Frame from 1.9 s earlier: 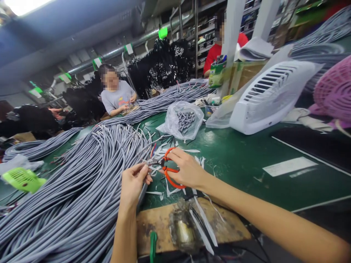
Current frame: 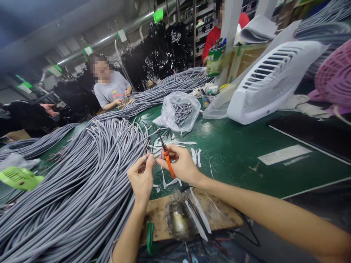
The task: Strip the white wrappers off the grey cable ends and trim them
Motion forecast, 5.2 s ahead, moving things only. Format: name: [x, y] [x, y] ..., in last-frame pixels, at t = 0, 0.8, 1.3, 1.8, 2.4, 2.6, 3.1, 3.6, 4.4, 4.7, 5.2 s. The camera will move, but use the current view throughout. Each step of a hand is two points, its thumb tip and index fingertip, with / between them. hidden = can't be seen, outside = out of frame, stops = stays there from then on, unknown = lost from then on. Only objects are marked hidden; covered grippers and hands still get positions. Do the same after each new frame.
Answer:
orange-handled scissors: [167, 156] [166, 163] [164, 171] [171, 156] [193, 144] stops
grey cable: [149, 165] [142, 179] [140, 183] [145, 177] hidden hidden hidden hidden hidden hidden hidden
grey cable: hidden hidden hidden hidden hidden hidden [151, 150] [164, 158] [156, 161] stops
left hand: [153, 156]/[152, 157] [146, 163]/[143, 162] [142, 171]/[147, 176] [146, 162]/[140, 153] outside/[194, 258] [148, 191]/[147, 185] [157, 150]/[153, 152] [167, 157]/[170, 161] [159, 158]/[159, 152] [161, 158]/[163, 151] [161, 159]/[162, 153]
right hand: [154, 161]/[163, 158] [154, 168]/[172, 168] [151, 175]/[165, 172] [158, 156]/[172, 162] [168, 167]/[166, 168] [170, 164]/[163, 161] [169, 138]/[165, 141] [162, 147]/[166, 153] [165, 149]/[167, 159] [164, 150]/[167, 164] [163, 150]/[171, 165]

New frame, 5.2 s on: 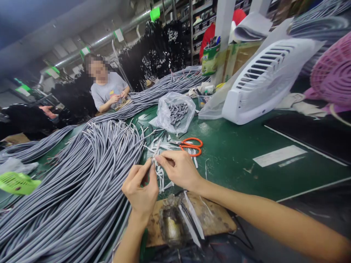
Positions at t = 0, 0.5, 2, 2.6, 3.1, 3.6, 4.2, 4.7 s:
grey cable: [149, 168] [147, 166] [151, 170] [150, 165] [146, 167] [147, 171] [148, 171] [147, 183]
left hand: [153, 164]/[155, 158] [148, 160]/[151, 159] [151, 165]/[155, 161] [148, 161]/[155, 170] [145, 160]/[152, 164] [149, 162]/[154, 166] [146, 161]/[148, 173] [149, 163]/[150, 175]
right hand: [156, 155]/[164, 169] [156, 165]/[157, 174] [156, 159]/[158, 168] [153, 158]/[154, 166] [153, 156]/[156, 164] [147, 183]/[149, 191] [152, 158]/[155, 162] [151, 175]/[161, 184]

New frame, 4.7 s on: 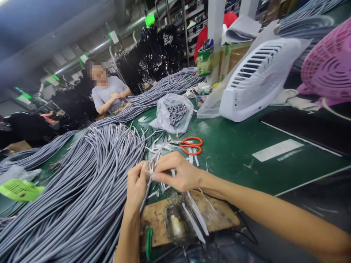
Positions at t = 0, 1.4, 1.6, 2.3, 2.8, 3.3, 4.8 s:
grey cable: [149, 183] [145, 169] [149, 168] [144, 171] [151, 181] [146, 175] [148, 174]
left hand: [149, 163]/[151, 176] [145, 160]/[148, 169] [150, 161]/[151, 169] [140, 158]/[144, 162] [154, 164]/[152, 166] [148, 167]/[145, 166] [150, 169]/[152, 168]
right hand: [152, 174]/[162, 183] [146, 165]/[148, 160] [151, 159]/[148, 160] [152, 158]/[153, 162] [162, 141]/[163, 147] [153, 160]/[155, 163] [153, 162]/[158, 169]

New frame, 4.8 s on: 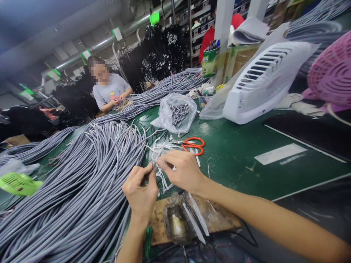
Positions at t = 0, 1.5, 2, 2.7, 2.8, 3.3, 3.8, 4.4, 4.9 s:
grey cable: [150, 171] [154, 166] [153, 167] [150, 168] [151, 167] [150, 171] [155, 177] [154, 174] [159, 172]
left hand: [153, 166]/[155, 166] [154, 162]/[146, 152] [159, 161]/[161, 162] [153, 161]/[158, 157] [154, 159]/[155, 155] [145, 153]/[147, 162] [158, 165]/[150, 155] [155, 156]/[155, 163] [162, 159]/[160, 164]
right hand: [157, 159]/[160, 167] [154, 164]/[152, 147] [155, 159]/[163, 146] [156, 160]/[163, 149] [158, 160]/[164, 149] [159, 159]/[164, 148] [164, 151]/[170, 141] [153, 162]/[158, 148] [157, 153]/[162, 145]

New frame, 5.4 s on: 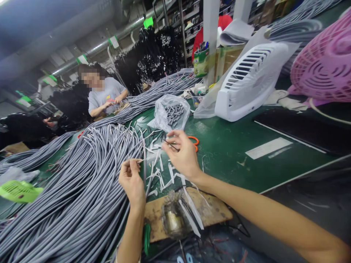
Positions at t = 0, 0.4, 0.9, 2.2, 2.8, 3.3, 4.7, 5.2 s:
grey cable: [145, 172] [148, 173] [148, 179] [157, 168] [157, 160] [150, 157] [156, 161] [144, 169]
left hand: [134, 157]/[138, 164] [138, 158]/[140, 163] [147, 164]/[145, 159] [162, 149]/[162, 153] [158, 158]/[163, 156] [149, 154]/[151, 151] [159, 156]/[160, 162] [145, 153]/[146, 166]
right hand: [161, 146]/[165, 141] [151, 161]/[148, 162] [153, 160]/[150, 164] [162, 142]/[163, 148] [159, 148]/[173, 157] [160, 149]/[164, 159] [161, 150]/[163, 156] [165, 137]/[164, 142]

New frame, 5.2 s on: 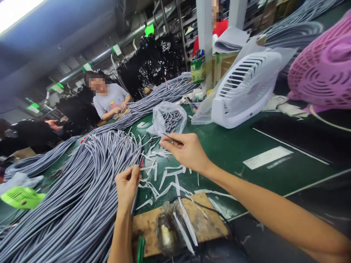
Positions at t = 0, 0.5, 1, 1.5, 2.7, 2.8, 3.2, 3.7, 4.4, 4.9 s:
orange-handled scissors: [182, 152] [182, 152] [182, 152] [182, 152] [176, 134] [172, 137] [154, 177] [159, 162] [157, 162] [157, 157]
grey cable: [137, 179] [140, 180] [148, 177] [131, 175] [125, 179] [123, 183] [135, 189] [137, 177] [144, 170] [141, 180]
left hand: [138, 163]/[140, 176] [146, 176]/[145, 165] [150, 173]/[155, 168] [136, 168]/[137, 165] [132, 173]/[127, 173] [131, 175]/[128, 177] [138, 182]/[139, 189] [141, 175]/[138, 163] [146, 167]/[149, 163] [141, 168]/[141, 170]
right hand: [156, 149]/[157, 152] [149, 167]/[151, 166] [154, 173]/[156, 178] [144, 174]/[158, 181] [172, 142]/[173, 134] [160, 146]/[165, 140] [145, 190]/[157, 180] [143, 172]/[156, 168] [150, 168]/[154, 165] [143, 168]/[154, 163]

